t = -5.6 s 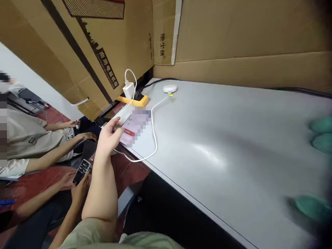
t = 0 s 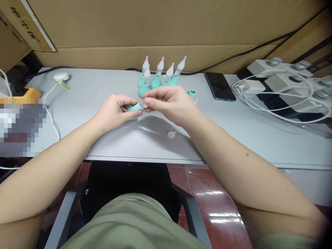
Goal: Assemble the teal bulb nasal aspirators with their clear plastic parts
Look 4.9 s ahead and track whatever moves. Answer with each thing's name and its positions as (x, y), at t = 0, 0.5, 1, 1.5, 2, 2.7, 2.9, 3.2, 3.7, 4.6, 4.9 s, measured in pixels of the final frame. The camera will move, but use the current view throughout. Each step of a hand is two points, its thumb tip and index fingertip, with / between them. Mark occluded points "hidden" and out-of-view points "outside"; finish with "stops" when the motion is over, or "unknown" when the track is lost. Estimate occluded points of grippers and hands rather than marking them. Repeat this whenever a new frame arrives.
teal rubber bulb: (134, 109) (135, 111) (134, 111) (131, 108) (136, 117) (137, 119) (137, 119) (137, 118) (136, 118) (119, 99) (120, 95)
left hand: (143, 114)/(145, 109) (144, 117)/(146, 110) (144, 117)/(145, 112) (141, 112)/(136, 108) (152, 109)/(147, 109) (145, 117)/(141, 120) (148, 116)/(138, 120) (152, 117)/(143, 116) (150, 119)/(145, 115) (125, 105)/(125, 92) (139, 111)/(139, 85)
right hand: (140, 104)/(141, 99) (139, 104)/(143, 101) (140, 106)/(143, 101) (140, 108)/(145, 94) (142, 103)/(142, 106) (142, 104)/(142, 107) (141, 103)/(141, 108) (140, 103)/(142, 107) (136, 102)/(142, 107) (139, 102)/(147, 99) (136, 105)/(152, 100)

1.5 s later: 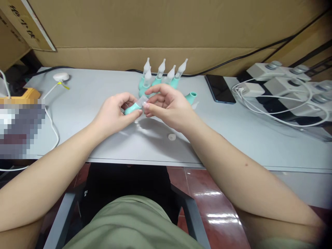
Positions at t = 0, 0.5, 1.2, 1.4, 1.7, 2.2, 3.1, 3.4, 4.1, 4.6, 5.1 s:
teal rubber bulb: (132, 110) (137, 119) (138, 121) (137, 121) (137, 120) (137, 120) (120, 101) (121, 97) stops
clear plastic connector: (143, 101) (141, 102) (143, 111) (143, 111) (144, 110) (144, 111) (149, 104) (149, 104) (142, 107) stops
left hand: (142, 114)/(137, 110) (153, 111)/(148, 111) (146, 119)/(142, 121) (149, 118)/(138, 121) (153, 120)/(144, 118) (151, 122)/(146, 117) (125, 106)/(126, 94) (140, 113)/(140, 87) (149, 120)/(146, 101) (148, 121)/(145, 107) (147, 121)/(144, 107)
right hand: (141, 110)/(146, 96) (143, 105)/(143, 108) (143, 106)/(143, 109) (142, 105)/(142, 110) (141, 104)/(143, 109) (137, 105)/(143, 109) (140, 104)/(148, 101) (137, 107)/(154, 102) (142, 110)/(147, 107) (142, 112)/(145, 110) (144, 110)/(146, 110)

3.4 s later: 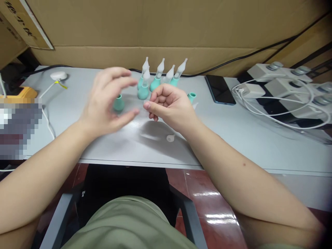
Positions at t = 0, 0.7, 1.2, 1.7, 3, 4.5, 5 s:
clear plastic connector: (146, 104) (140, 107) (139, 109) (140, 108) (140, 109) (141, 115) (139, 112)
left hand: (138, 113)/(138, 87) (146, 121)/(144, 101) (145, 121)/(143, 107) (145, 121)/(142, 107) (152, 121)/(142, 110) (149, 126)/(144, 115) (150, 122)/(142, 112)
right hand: (134, 108)/(152, 102) (139, 110)/(144, 108) (139, 112)/(143, 110) (142, 110)/(143, 110) (141, 108)/(143, 112) (148, 113)/(149, 111) (150, 109)/(152, 110)

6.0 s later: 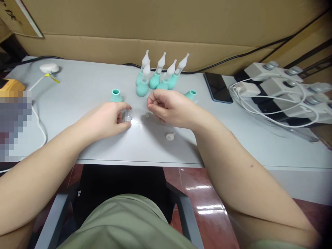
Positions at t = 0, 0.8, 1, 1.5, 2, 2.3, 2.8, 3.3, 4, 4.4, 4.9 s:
clear plastic connector: (128, 116) (139, 107) (141, 105) (139, 108) (138, 110) (138, 102) (139, 104) hidden hidden (142, 103) (142, 103)
white nozzle tip: (170, 136) (167, 137) (165, 136) (165, 137) (165, 137) (165, 134) (164, 125) (149, 107) (145, 110) (141, 120) (133, 103)
left hand: (127, 124)/(129, 110) (132, 114)/(139, 102) (130, 108)/(138, 102) (130, 113)/(137, 108) (138, 116)/(138, 110) (137, 106)/(143, 93) (134, 113)/(141, 88) (145, 113)/(153, 104) (140, 112)/(146, 113) (137, 119)/(132, 124) (132, 108)/(132, 106)
right hand: (151, 108)/(151, 109) (169, 137)/(162, 137) (166, 138)/(164, 138) (165, 138)/(163, 138) (166, 138)/(164, 138) (164, 138)/(164, 135) (159, 130)/(158, 124) (144, 110)/(154, 100) (148, 114)/(142, 114) (143, 120)/(140, 125) (203, 81)/(215, 85)

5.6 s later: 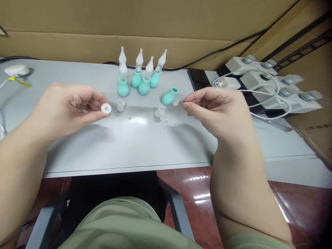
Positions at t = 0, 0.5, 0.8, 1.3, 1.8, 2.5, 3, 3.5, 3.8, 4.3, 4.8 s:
white nozzle tip: (106, 109) (106, 111) (108, 114) (76, 72) (84, 78) (115, 112) (116, 114) (113, 122) (111, 126) (112, 128) (113, 131)
left hand: (106, 114)/(104, 110) (108, 114)/(106, 114) (109, 115)/(108, 116) (84, 81)/(82, 71) (86, 85)/(88, 80) (113, 113)/(115, 114) (113, 114)/(116, 115) unknown
right hand: (181, 105)/(183, 105) (175, 110)/(175, 106) (175, 111)/(173, 107) (177, 107)/(174, 105) (177, 108)/(175, 106) (118, 114)/(116, 120) (116, 115)/(118, 121) (138, 96)/(130, 90) (131, 109)/(115, 103) (124, 99)/(129, 106) (124, 105)/(131, 104)

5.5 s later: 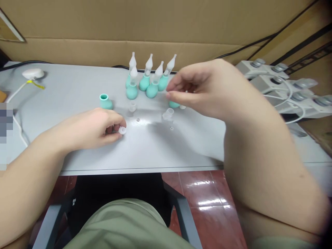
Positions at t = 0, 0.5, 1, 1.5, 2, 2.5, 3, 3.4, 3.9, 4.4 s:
white nozzle tip: (122, 130) (122, 130) (121, 132) (121, 132) (121, 133) (124, 133) (126, 130) (134, 135) (152, 92) (145, 95)
clear plastic connector: (168, 115) (168, 115) (168, 115) (168, 115) (168, 115) (180, 108) (179, 110) (178, 109) hidden hidden
left hand: (117, 132)/(119, 133) (118, 131)/(119, 133) (117, 133)/(117, 134) (117, 133)/(116, 134) (117, 132)/(117, 134) (120, 134)/(121, 136) (121, 131)/(124, 132) (128, 134)/(128, 137) (130, 121)/(129, 102) (133, 114)/(131, 111)
right hand: (168, 98)/(170, 98) (173, 123)/(170, 123) (178, 122)/(175, 121) (179, 123)/(176, 120) (171, 118)/(165, 102) (179, 110)/(178, 104) (181, 110)/(183, 106) (131, 134)/(132, 123) (147, 91)/(150, 86) (142, 92)/(145, 86)

